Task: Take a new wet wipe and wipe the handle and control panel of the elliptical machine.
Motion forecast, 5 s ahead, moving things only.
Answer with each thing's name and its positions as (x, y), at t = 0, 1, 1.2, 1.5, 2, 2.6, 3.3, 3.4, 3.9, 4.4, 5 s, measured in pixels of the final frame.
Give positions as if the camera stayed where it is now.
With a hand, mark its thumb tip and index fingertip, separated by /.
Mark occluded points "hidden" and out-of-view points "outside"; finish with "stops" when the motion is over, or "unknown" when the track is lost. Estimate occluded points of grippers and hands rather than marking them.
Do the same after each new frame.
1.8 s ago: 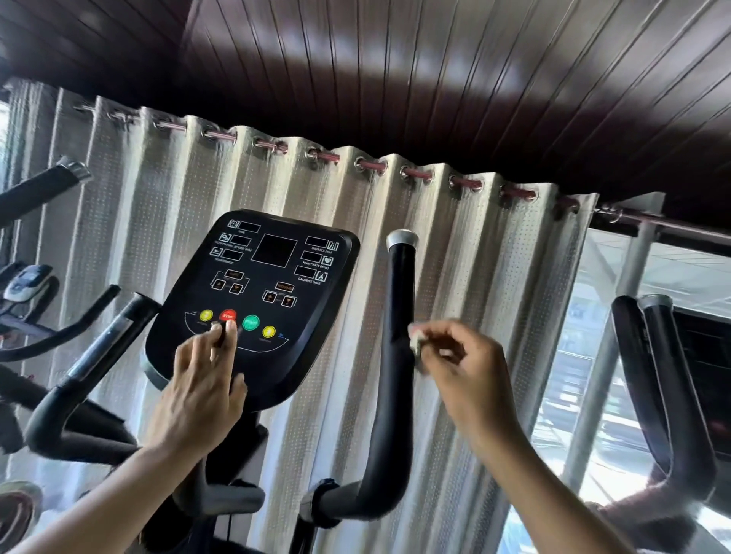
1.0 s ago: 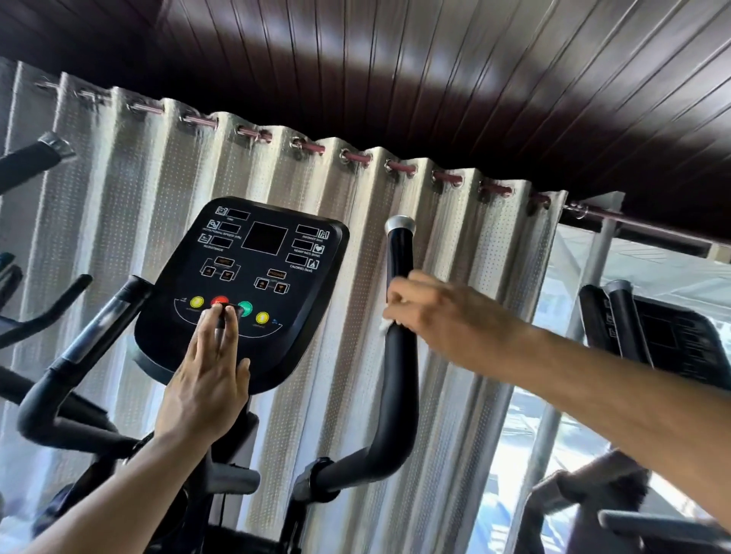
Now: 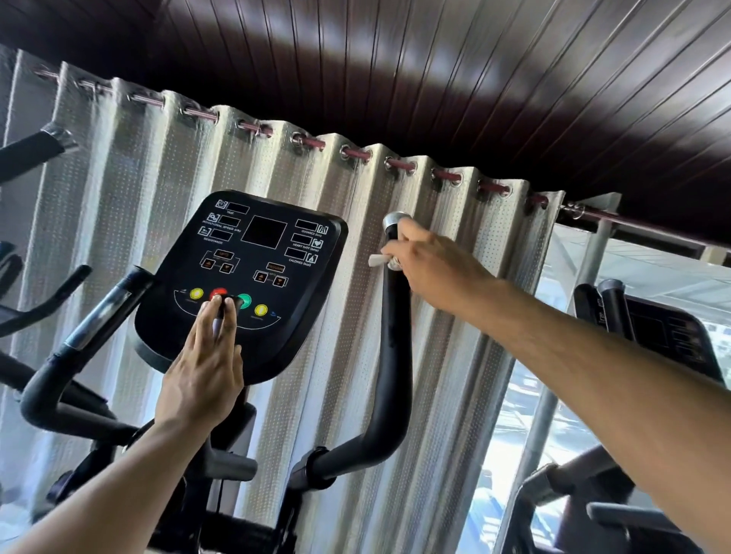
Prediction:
white wet wipe: (384, 262) (372, 311) (360, 402) (390, 487) (325, 478) (371, 469) (333, 473) (345, 469) (392, 431) (372, 420) (396, 482)
right hand: (399, 261)/(387, 260) (391, 314)/(386, 315) (378, 422)/(363, 406) (399, 497)/(396, 486) (318, 480)/(319, 476) (370, 469)/(369, 473) (330, 475)/(330, 472) (346, 472)/(346, 470) (398, 435)/(406, 419) (382, 460)/(364, 442) (403, 487)/(402, 472)

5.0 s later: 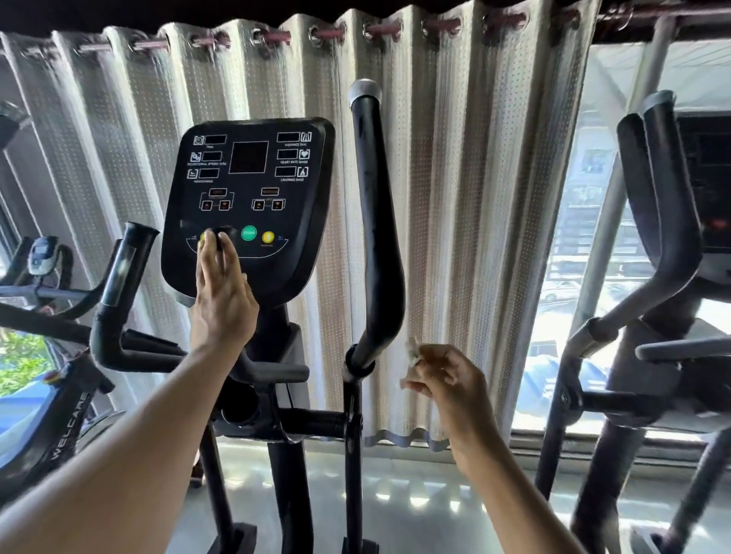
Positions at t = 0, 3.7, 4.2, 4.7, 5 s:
white wet wipe: (412, 356) hidden (368, 358) (370, 348) (372, 340)
left hand: (238, 276)/(220, 238) (226, 277)/(204, 238) (239, 281)/(215, 245) stops

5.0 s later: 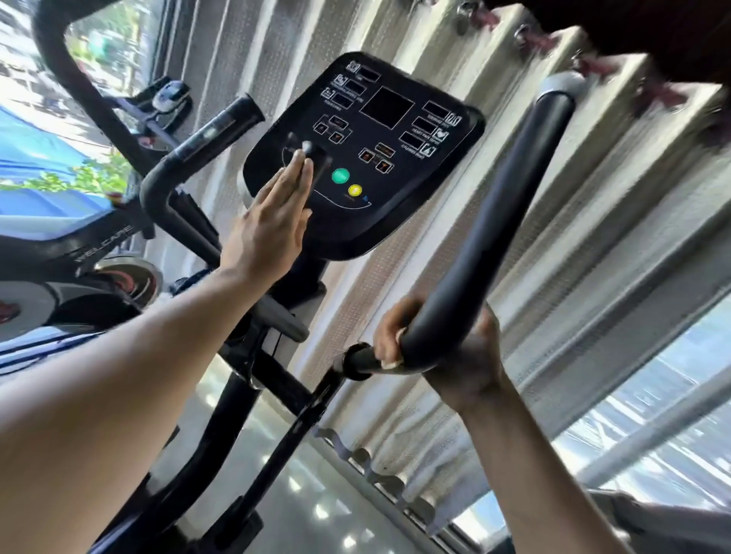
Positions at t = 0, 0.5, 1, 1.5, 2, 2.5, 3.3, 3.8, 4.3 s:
white wet wipe: (394, 356) (461, 373) (460, 332) (460, 288) (459, 248) (499, 172) (555, 65) (511, 122) (503, 170)
left hand: (301, 211)/(303, 162) (299, 214)/(302, 163) (300, 215)/(305, 164) (301, 217)/(306, 166) (300, 221)/(306, 164) (322, 211)/(337, 139) (322, 195)/(334, 138) stops
right hand: (438, 283)/(376, 332) (476, 375)/(478, 325) (419, 330)/(400, 321) (393, 350)/(411, 311) (432, 277)/(438, 274) (515, 172)/(495, 186) (498, 115)/(543, 67) (553, 75)/(519, 111) (566, 134)/(485, 176)

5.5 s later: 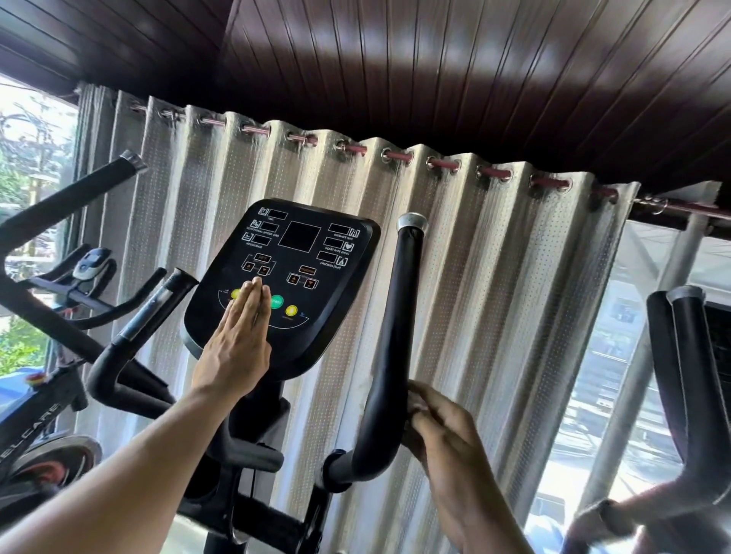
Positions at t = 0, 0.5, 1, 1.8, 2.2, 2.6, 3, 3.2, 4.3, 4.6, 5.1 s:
white wet wipe: hidden (407, 235) (424, 402) (270, 459) (260, 365) (243, 362) (249, 380) (238, 363) (229, 321) (205, 370) (249, 323)
left hand: (255, 339)/(258, 288) (254, 340)/(258, 290) (253, 349)/(250, 297) (176, 377)/(168, 324) (170, 334)/(161, 274) (163, 329)/(161, 281) (158, 333)/(158, 286) (159, 333)/(159, 287) (169, 318)/(169, 278) stops
right hand: (408, 408)/(382, 389) (416, 254)/(410, 251) (428, 399)/(420, 393) (287, 473)/(262, 457) (270, 384)/(257, 361) (240, 376)/(234, 367) (246, 384)/(244, 373) (235, 371)/(236, 362) (271, 304)/(240, 310) (253, 317)/(217, 349) (247, 339)/(250, 322)

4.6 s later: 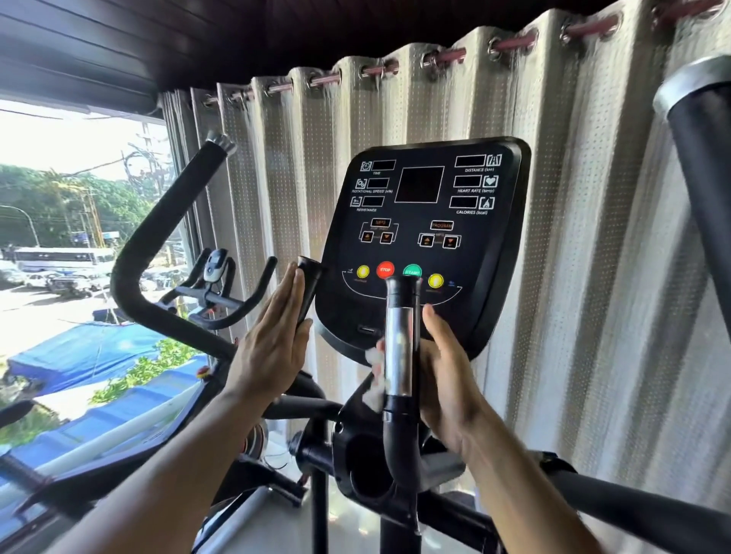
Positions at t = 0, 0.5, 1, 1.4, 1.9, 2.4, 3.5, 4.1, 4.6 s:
white wet wipe: (375, 386) (409, 313) (387, 292) (383, 374) (389, 279) (394, 276) (415, 290) (381, 339) outside
left hand: (305, 319)/(294, 273) (307, 320)/(295, 273) (305, 320)/(294, 273) (306, 321)/(296, 274) (307, 320)/(296, 275) (308, 323)/(296, 274) (310, 324)/(297, 277) (309, 331)/(297, 277) outside/(271, 506)
right hand: (419, 306)/(378, 354) (414, 336)/(408, 311) (381, 324)/(374, 312) (362, 475)/(397, 417) (372, 325)/(385, 319) (423, 226)/(382, 274) (400, 329)/(405, 286) (396, 373)/(381, 388) outside

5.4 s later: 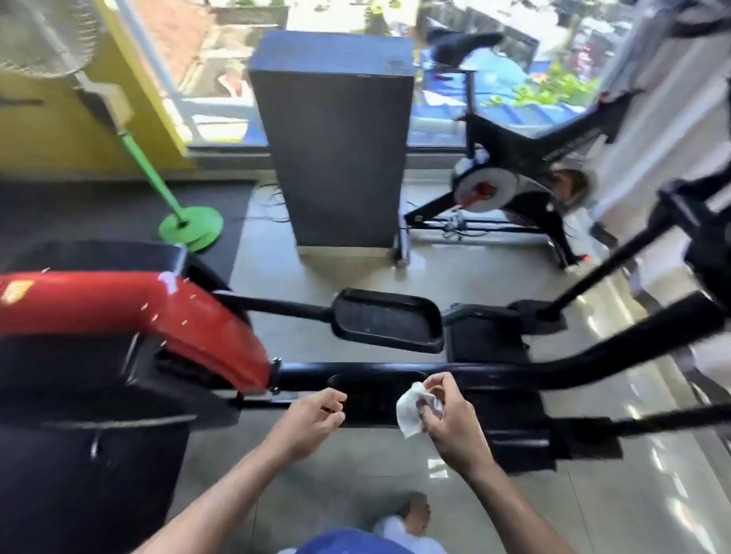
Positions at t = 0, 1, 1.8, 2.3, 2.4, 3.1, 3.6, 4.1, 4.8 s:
white wet wipe: (415, 409) outside outside outside outside outside outside (40, 110) (239, 61)
left hand: (339, 415)/(348, 400) outside outside outside outside outside outside (41, 96)/(55, 96) (235, 36)/(252, 57)
right hand: (421, 407)/(422, 397) outside outside outside outside outside outside (30, 108)/(50, 120) (229, 68)/(241, 80)

